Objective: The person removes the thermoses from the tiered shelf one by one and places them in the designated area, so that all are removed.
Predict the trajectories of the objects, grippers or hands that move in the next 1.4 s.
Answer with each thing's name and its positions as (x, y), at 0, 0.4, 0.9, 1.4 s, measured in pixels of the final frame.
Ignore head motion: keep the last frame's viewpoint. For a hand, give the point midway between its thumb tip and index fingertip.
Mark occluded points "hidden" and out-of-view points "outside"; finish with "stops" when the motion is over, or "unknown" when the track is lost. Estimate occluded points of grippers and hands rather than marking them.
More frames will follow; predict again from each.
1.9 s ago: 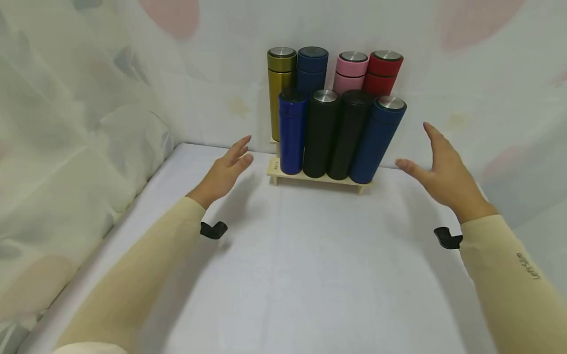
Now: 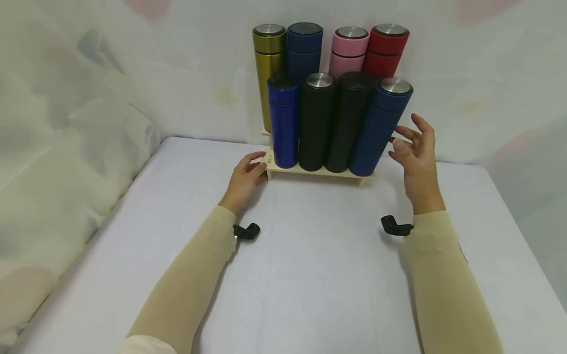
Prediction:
right hand: (399, 125) (377, 131) (372, 134) (381, 131)

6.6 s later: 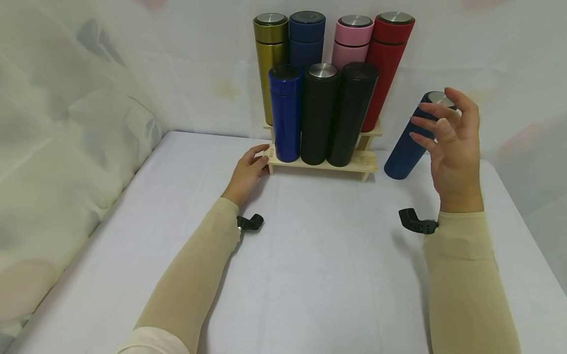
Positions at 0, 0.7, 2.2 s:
right hand: (438, 102) (385, 118) (344, 118)

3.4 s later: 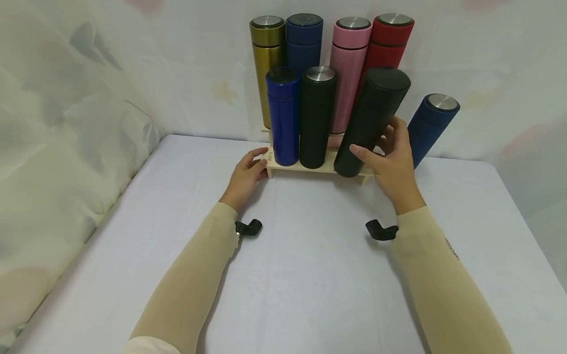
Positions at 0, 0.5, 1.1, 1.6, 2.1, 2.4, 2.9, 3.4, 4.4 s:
all-black thermos: (371, 122) (395, 120) (431, 119) (463, 116) (484, 118) (488, 121) (481, 129) (466, 139) (460, 143)
right hand: (361, 127) (382, 129) (415, 130) (445, 127) (467, 126) (471, 128) (469, 135) (458, 143) (450, 147)

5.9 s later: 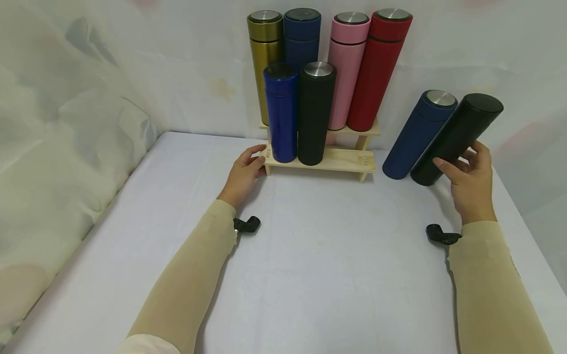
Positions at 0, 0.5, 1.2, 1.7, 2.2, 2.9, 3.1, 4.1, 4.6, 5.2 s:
right hand: (446, 147) (444, 146) (469, 136) (510, 118) (520, 108) (485, 111) (473, 113) (390, 130) (354, 126) (328, 121)

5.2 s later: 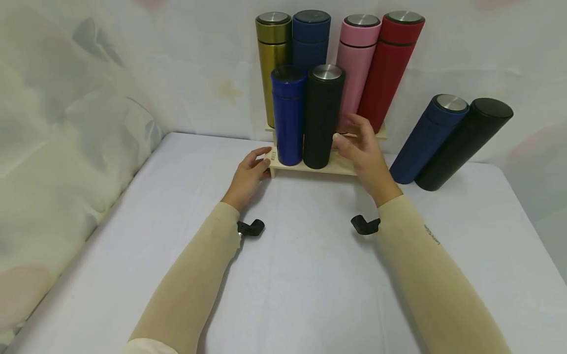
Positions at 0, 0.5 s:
right hand: (336, 124) (319, 122)

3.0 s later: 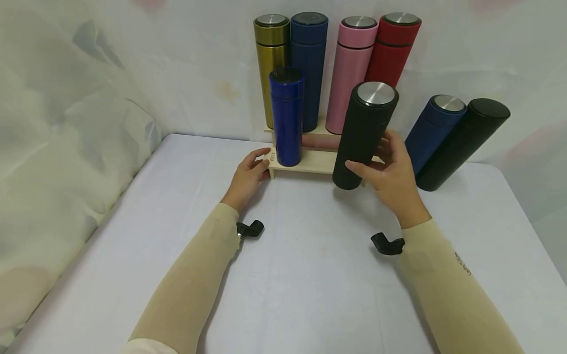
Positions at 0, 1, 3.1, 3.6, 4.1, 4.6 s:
black thermos with silver top: (364, 135) (453, 121) (532, 136) (517, 145) (499, 152) (502, 152)
right hand: (354, 143) (436, 135) (527, 139) (504, 153) (489, 157) (488, 158)

